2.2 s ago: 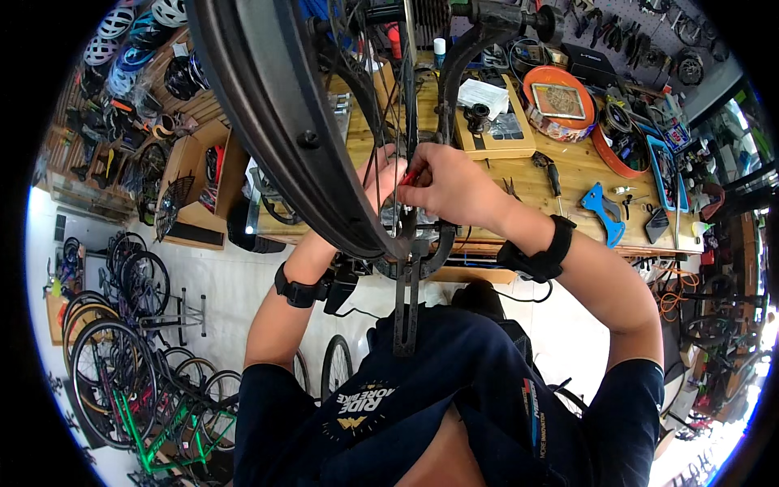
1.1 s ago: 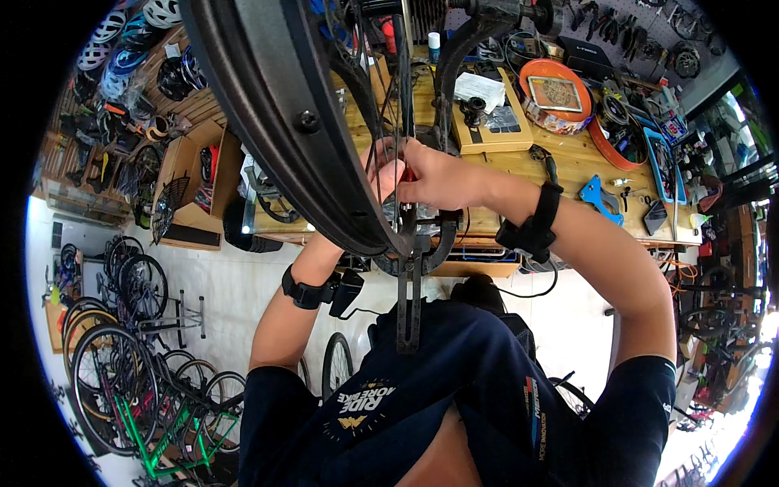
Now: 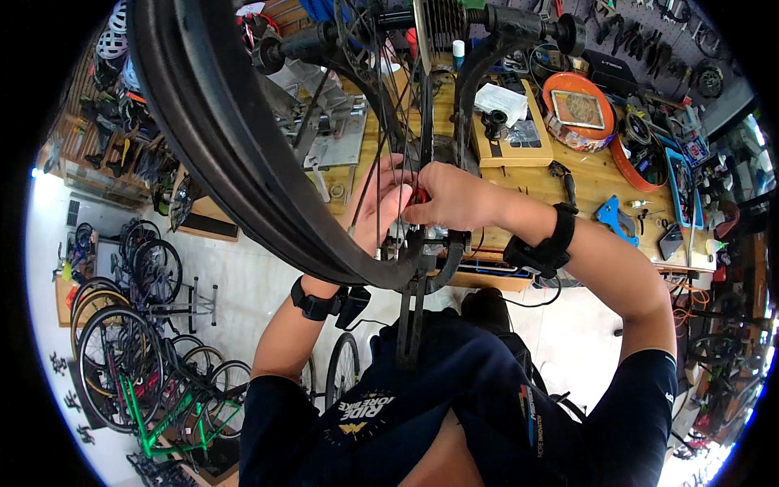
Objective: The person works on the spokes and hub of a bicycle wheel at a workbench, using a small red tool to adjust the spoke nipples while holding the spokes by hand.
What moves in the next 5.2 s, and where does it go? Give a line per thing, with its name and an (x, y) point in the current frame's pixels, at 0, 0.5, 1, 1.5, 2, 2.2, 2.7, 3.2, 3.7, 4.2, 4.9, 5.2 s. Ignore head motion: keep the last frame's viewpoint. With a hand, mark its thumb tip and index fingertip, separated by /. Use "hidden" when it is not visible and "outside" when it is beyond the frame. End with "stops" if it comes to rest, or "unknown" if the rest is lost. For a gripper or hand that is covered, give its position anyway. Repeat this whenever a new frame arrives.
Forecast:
red spoke wrench: (419, 195) (410, 201) (418, 200) (414, 206) (415, 201) (422, 209) (412, 224) (411, 205) (417, 181) (423, 158) (424, 170) (422, 173)
black-rimmed bicycle wheel: (304, 136) (289, 148) (329, 127) (303, 145) (288, 160) (321, 145) (342, 140) (333, 142) (318, 141) (318, 143) (308, 138) (304, 138)
left hand: (405, 185)/(402, 159) (398, 186)/(397, 158) (405, 180)/(417, 170) (400, 183)/(410, 171) (399, 186)/(407, 162) (415, 186)/(419, 171) (397, 191)/(404, 157) (409, 207)/(414, 166) (423, 210)/(426, 162) (414, 184)/(404, 137) (414, 191)/(406, 141) (410, 191)/(400, 142)
right hand: (405, 218)/(409, 210) (400, 222)/(415, 224) (409, 213)/(416, 218) (412, 220)/(414, 223) (402, 216)/(412, 224) (402, 198)/(427, 212) (387, 213)/(411, 231) (411, 215)/(418, 227) (429, 182)/(432, 188) (427, 166)/(430, 164) (430, 165)/(430, 174) (422, 166)/(422, 176)

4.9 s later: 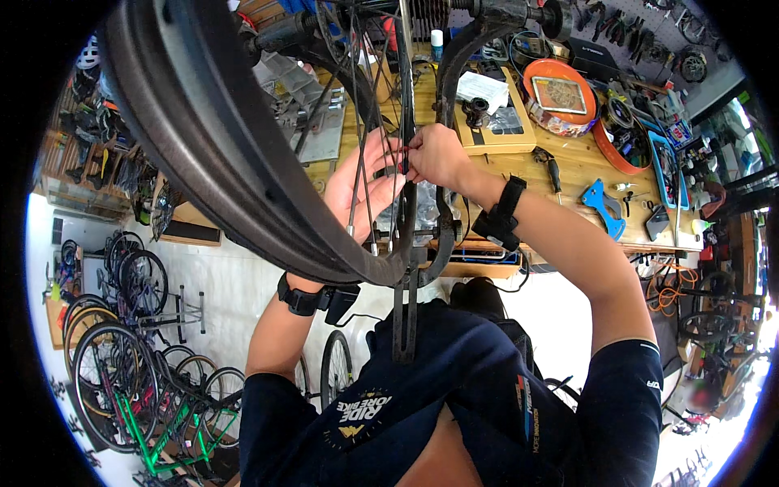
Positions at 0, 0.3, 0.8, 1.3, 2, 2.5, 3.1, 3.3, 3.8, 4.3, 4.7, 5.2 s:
red spoke wrench: (407, 159) (405, 163) (416, 131) (411, 190) (408, 189) (404, 188) (400, 192) (404, 191) (405, 198) (411, 202) hidden hidden
black-rimmed bicycle wheel: (287, 131) (283, 131) (292, 132) (289, 131) (294, 132) (293, 133) (303, 132) (305, 133) (283, 143) (334, 122) (402, 102) (352, 124)
left hand: (400, 181)/(388, 130) (396, 180)/(383, 131) (395, 179)/(383, 131) (395, 180)/(382, 131) (395, 177)/(387, 128) (395, 176)/(385, 131) (397, 177)/(387, 129) (392, 175)/(383, 130) (394, 183)/(386, 135) (404, 182)/(391, 132) (405, 185)/(379, 127) (406, 197)/(384, 137)
right hand: (413, 155)/(413, 163) (404, 156)/(405, 166) (429, 130)/(425, 132) (407, 192)/(405, 186) (394, 203)/(416, 181) (393, 206)/(403, 177) (389, 201)/(403, 213) (393, 206)/(419, 206) (399, 214)/(403, 217) (387, 184)/(404, 206) (385, 184)/(405, 194) (381, 198)/(404, 185)

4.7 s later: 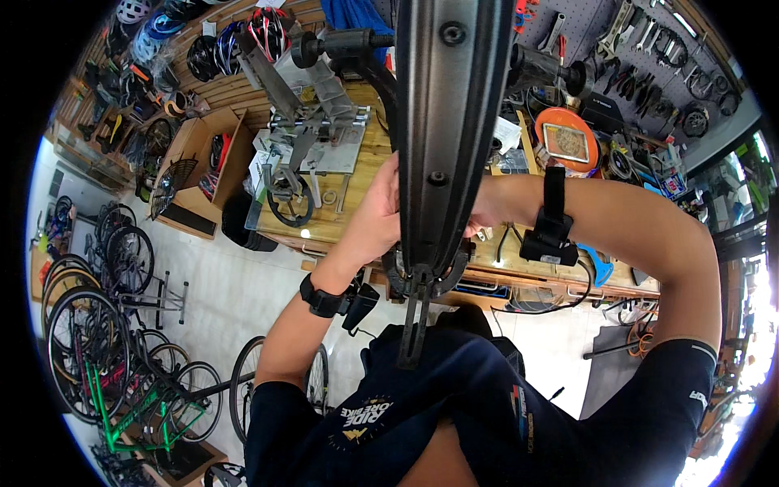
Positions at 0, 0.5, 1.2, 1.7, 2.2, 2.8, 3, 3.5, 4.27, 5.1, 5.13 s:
red spoke wrench: hidden hidden (424, 226) (428, 212) (424, 215) (429, 219) (434, 224) (436, 221) (429, 219) (472, 204) (472, 207)
black-rimmed bicycle wheel: (441, 131) (392, 142) (323, 144) (315, 147) (303, 166) (308, 167) (307, 187) (373, 141) (346, 147) stops
left hand: (433, 205)/(414, 150) (431, 215)/(416, 159) (429, 208)/(414, 156) (429, 204)/(414, 156) (426, 207)/(411, 157) (432, 207)/(417, 157) (436, 215)/(418, 162) (432, 200)/(420, 157) (433, 238)/(419, 162) (438, 217)/(421, 156) (436, 210)/(419, 155)
right hand: (411, 201)/(428, 213) (403, 214)/(427, 205) (406, 217)/(418, 224) (417, 227)/(426, 230) (420, 234)/(425, 236) (428, 230)/(421, 231) (434, 234)/(431, 240) (429, 230)/(428, 235) (435, 224)/(439, 222) (475, 203)/(467, 186) (475, 207)/(466, 190)

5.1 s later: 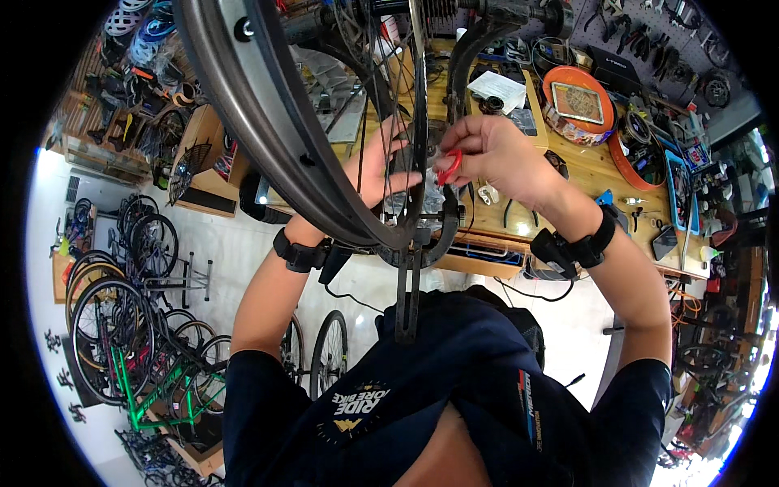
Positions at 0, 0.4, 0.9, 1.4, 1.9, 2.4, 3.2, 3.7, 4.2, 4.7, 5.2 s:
red spoke wrench: (448, 167) (419, 190) (423, 184) (410, 178) (415, 174) (416, 179) (412, 182) (409, 184) (397, 190) (406, 181) (421, 174)
black-rimmed bicycle wheel: (321, 117) (320, 114) (330, 117) (334, 116) (355, 118) (362, 114) (323, 121) (326, 115) (312, 93) (343, 104) (373, 117)
left hand: (413, 172)/(397, 118) (412, 151)/(403, 121) (412, 158)/(407, 132) (407, 155)/(410, 134) (390, 144)/(415, 139) (382, 129)/(412, 142) (382, 131)/(407, 136) (383, 132)/(406, 144) (383, 150)/(390, 143) (386, 144)/(400, 154) (436, 186)/(421, 192)
right hand: (450, 166)/(442, 150) (420, 186)/(417, 179) (419, 182)/(415, 177) (409, 190)/(419, 193) (402, 196)/(419, 204) (403, 203)/(410, 205) (381, 186)/(382, 170) (388, 191)/(398, 201) (398, 200)/(398, 209) (398, 197)/(410, 201) (430, 199)/(438, 182)

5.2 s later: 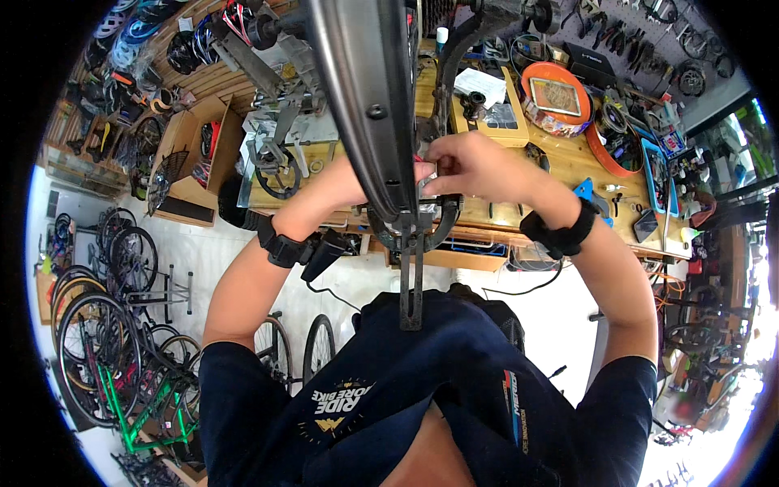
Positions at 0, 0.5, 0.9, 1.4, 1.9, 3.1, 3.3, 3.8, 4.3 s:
red spoke wrench: (419, 161) (401, 169) (407, 174) hidden hidden (408, 155) (403, 163) (407, 122) (413, 173)
black-rimmed bicycle wheel: (372, 105) (310, 112) (293, 123) (404, 121) (435, 113) (309, 90) (305, 89) (307, 90) (299, 98)
left hand: (437, 170)/(419, 179) (420, 174)/(404, 177) (400, 151)/(427, 157) (418, 164)/(409, 173) (423, 150)/(421, 163) (424, 162)/(408, 161) (384, 124)/(396, 130) (391, 115)/(401, 106) (394, 128)/(397, 112)
right hand: (428, 185)/(433, 170) (390, 115)/(400, 123) (386, 120)/(403, 124) (393, 116)/(402, 117) (395, 109)/(404, 126) (416, 162)/(419, 165) (410, 166)/(419, 170) (412, 122)/(407, 128) (419, 175)/(406, 171)

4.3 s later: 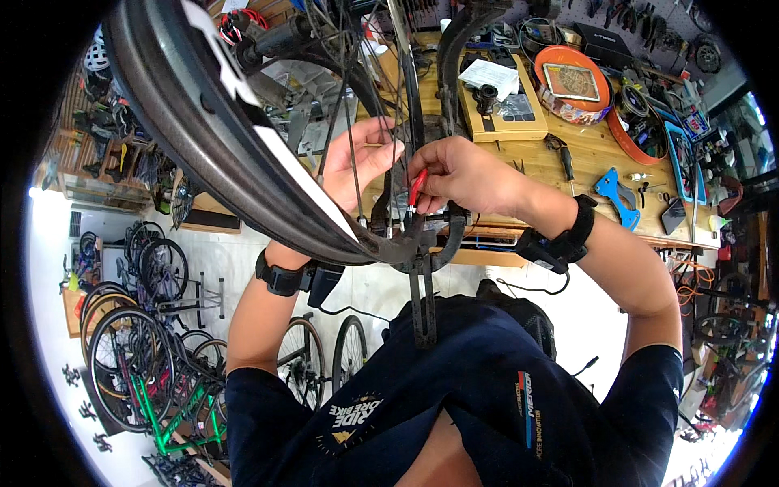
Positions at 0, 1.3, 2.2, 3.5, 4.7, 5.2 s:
red spoke wrench: (417, 187) (411, 182) (404, 195) (409, 179) (399, 194) (413, 184)
black-rimmed bicycle wheel: (290, 124) (316, 115) (334, 120) (309, 108) (323, 115) (328, 113)
left hand: (391, 144)/(395, 124) (403, 181)/(407, 179) (392, 196)/(433, 165) (432, 177)/(404, 186) (395, 196)/(426, 177) (415, 180)/(425, 176)
right hand: (424, 189)/(410, 185) (414, 201)/(419, 181) (391, 114)/(406, 134) (398, 122)/(417, 136) (390, 117)/(416, 138) (409, 154)/(422, 161)

